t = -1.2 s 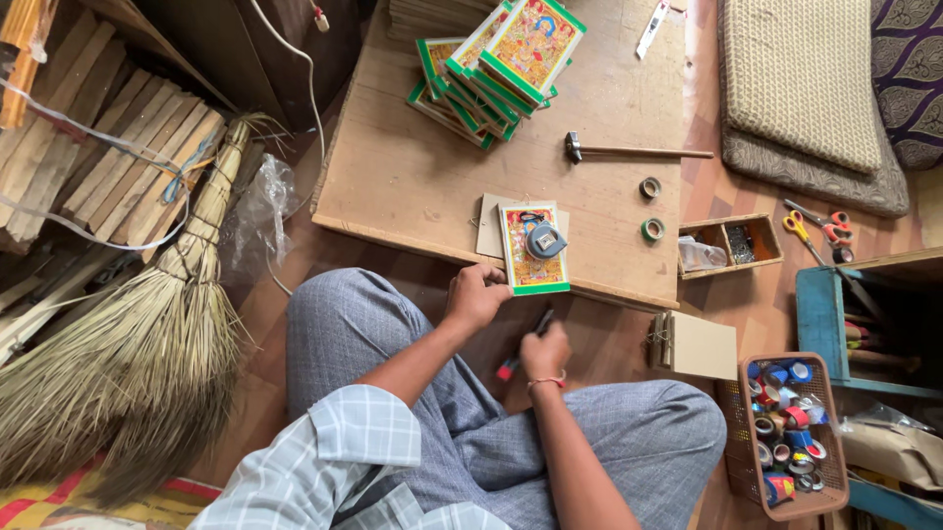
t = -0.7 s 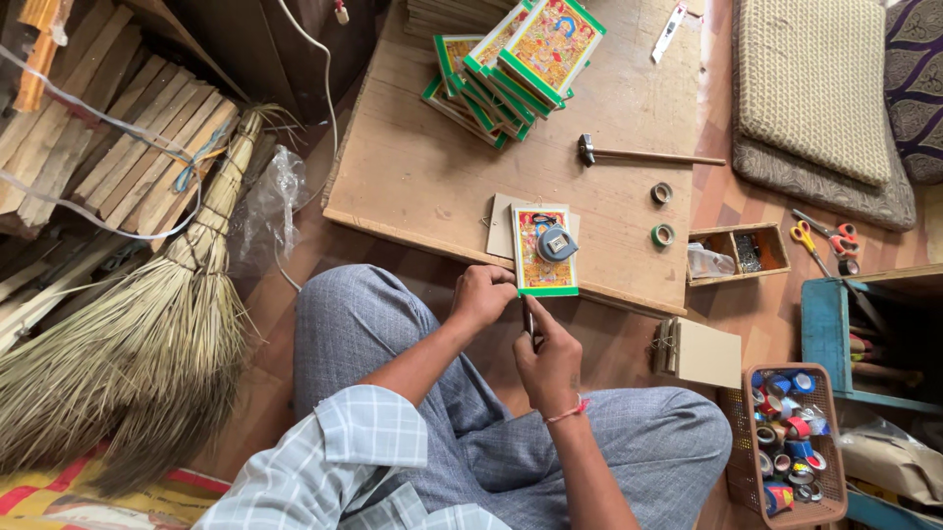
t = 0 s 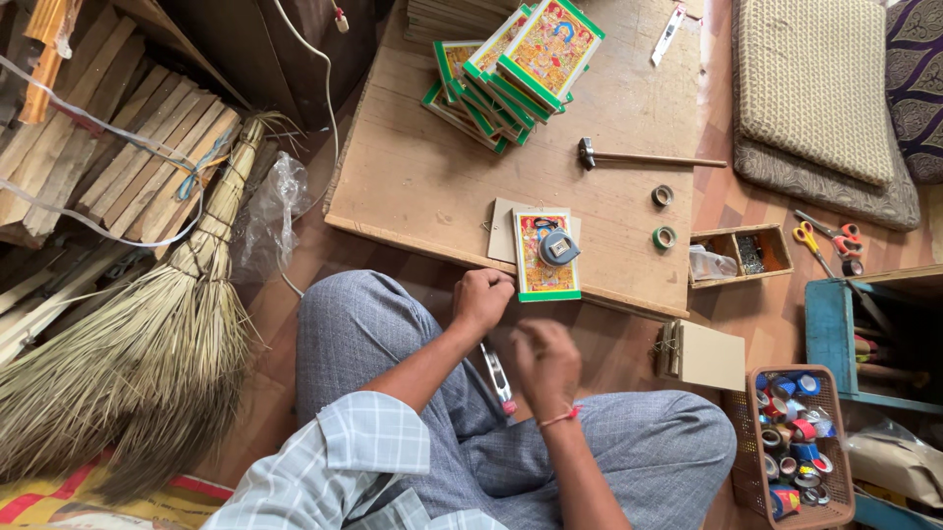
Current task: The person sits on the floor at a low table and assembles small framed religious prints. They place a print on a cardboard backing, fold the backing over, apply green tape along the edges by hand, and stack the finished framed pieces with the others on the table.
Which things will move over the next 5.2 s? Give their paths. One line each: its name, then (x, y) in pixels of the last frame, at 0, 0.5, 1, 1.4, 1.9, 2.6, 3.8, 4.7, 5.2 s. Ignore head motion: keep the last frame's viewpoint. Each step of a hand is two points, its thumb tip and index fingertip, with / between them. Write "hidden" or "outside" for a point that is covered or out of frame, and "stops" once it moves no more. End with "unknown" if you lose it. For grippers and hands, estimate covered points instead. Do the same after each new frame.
green-edged framed religious print: (547, 255) (546, 255) (540, 249) (570, 292) (537, 253) (540, 256) stops
grey-blue tape measure: (558, 247) (558, 247) (569, 245) (618, 257) (618, 257) (600, 249) (563, 254) stops
small green tape roll: hidden (501, 301) (512, 311) (504, 300) (493, 311) (505, 314) (526, 315) hidden hidden
left hand: (508, 281)/(510, 274) (509, 273)/(509, 287) (533, 290)/(529, 296) (525, 292)/(521, 298) (505, 277)/(502, 297) (524, 291)/(519, 298) (536, 329)/(540, 275) (523, 299)/(497, 309) (520, 301)/(507, 297)
right hand: (517, 330)/(523, 318) (516, 297)/(549, 279) (555, 246)/(577, 234) (605, 256)/(603, 247) (549, 290)/(549, 287) (577, 259)/(604, 236) (544, 318)/(543, 309) (575, 298)/(574, 300) (576, 300)/(575, 300)

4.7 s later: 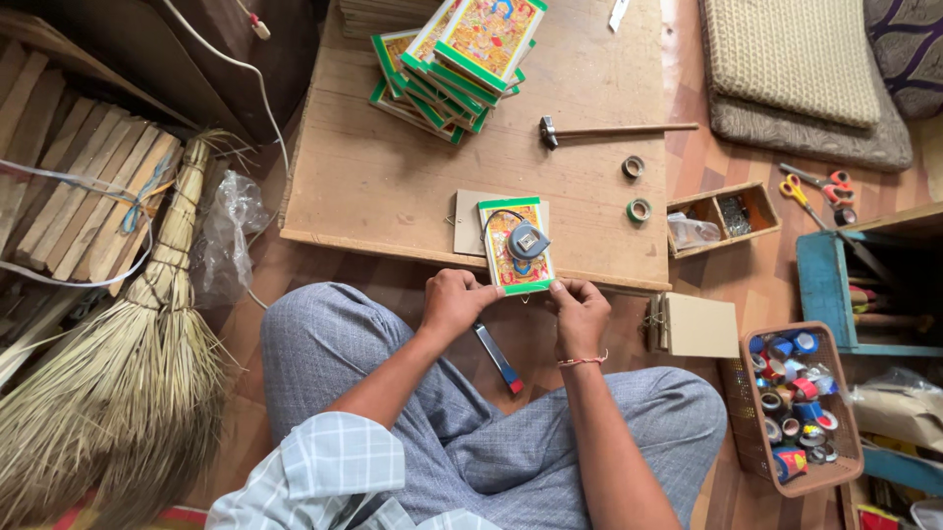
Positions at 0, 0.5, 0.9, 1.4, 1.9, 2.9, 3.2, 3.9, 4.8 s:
blue utility knife with red end: (498, 358) (498, 358) (498, 358) (498, 358) (498, 358) (498, 358) (498, 358) (490, 343) (550, 323)
left hand: (501, 290)/(476, 302) (498, 292)/(485, 289) (499, 293)/(485, 290) (497, 293)/(486, 288) (496, 291)/(486, 287) (498, 294)/(491, 298) (499, 295)/(497, 303) (503, 281)/(500, 280) (503, 268)/(500, 266)
right hand: (556, 282)/(556, 283) (556, 284)/(556, 284) (556, 282)/(555, 284) (554, 282)/(555, 284) (554, 282)/(556, 283) (542, 282)/(546, 282) (560, 280)/(549, 280) (498, 338)/(500, 329) (555, 303)/(542, 298)

